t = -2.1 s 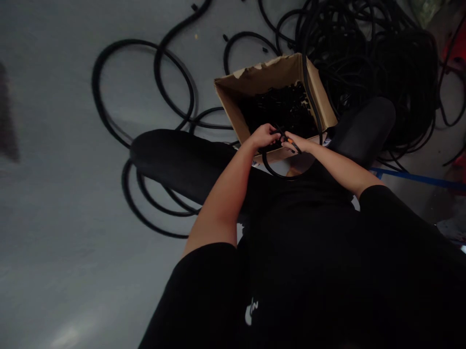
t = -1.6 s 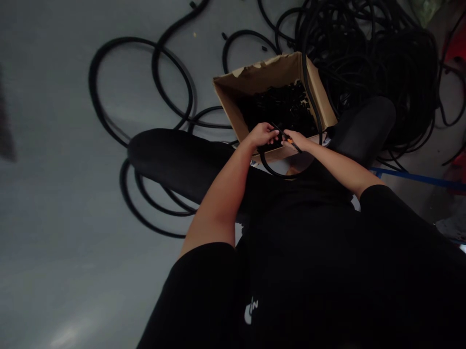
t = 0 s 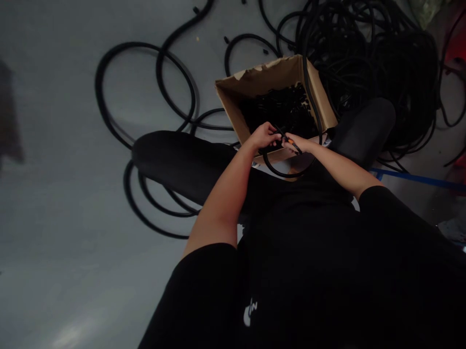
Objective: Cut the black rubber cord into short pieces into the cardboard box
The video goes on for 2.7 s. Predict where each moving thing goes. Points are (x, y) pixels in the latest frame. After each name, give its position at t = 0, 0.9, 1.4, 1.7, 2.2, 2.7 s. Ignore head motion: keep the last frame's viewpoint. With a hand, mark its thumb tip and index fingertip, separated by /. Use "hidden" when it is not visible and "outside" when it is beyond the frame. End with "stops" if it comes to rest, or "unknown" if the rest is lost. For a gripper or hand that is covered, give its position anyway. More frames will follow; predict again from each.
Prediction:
left hand: (282, 139)/(276, 130) (275, 134)/(271, 131) (274, 130)/(270, 128) (281, 133)/(275, 134) (277, 132)/(273, 133) (283, 135)/(277, 138)

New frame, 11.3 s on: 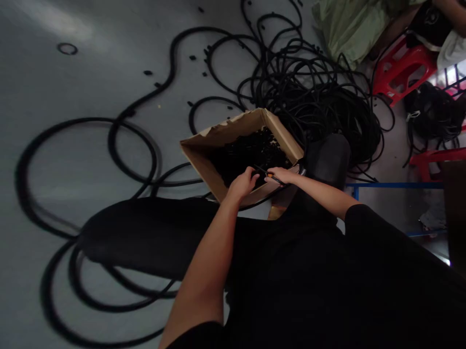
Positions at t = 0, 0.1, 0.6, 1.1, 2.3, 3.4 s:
left hand: (257, 176)/(257, 175) (257, 175)/(257, 175) (257, 175)/(255, 179) (258, 171)/(256, 178) (257, 162)/(255, 175) (252, 168)/(250, 176)

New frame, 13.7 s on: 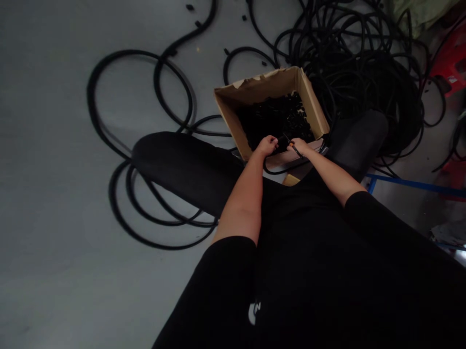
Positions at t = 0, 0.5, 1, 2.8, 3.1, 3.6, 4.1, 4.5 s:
scissors with orange and black handles: (291, 143) (287, 148) (287, 146) (302, 130) (291, 136) stops
left hand: (279, 143)/(277, 142) (282, 145)/(278, 141) (280, 144)/(278, 142) (280, 135)/(277, 138) stops
right hand: (290, 149)/(290, 150) (284, 155)/(286, 151) (284, 151)/(287, 151) (292, 130)/(295, 130) (286, 142)/(287, 138) (285, 142)/(289, 140) (287, 141)/(289, 142) (284, 142)/(287, 141)

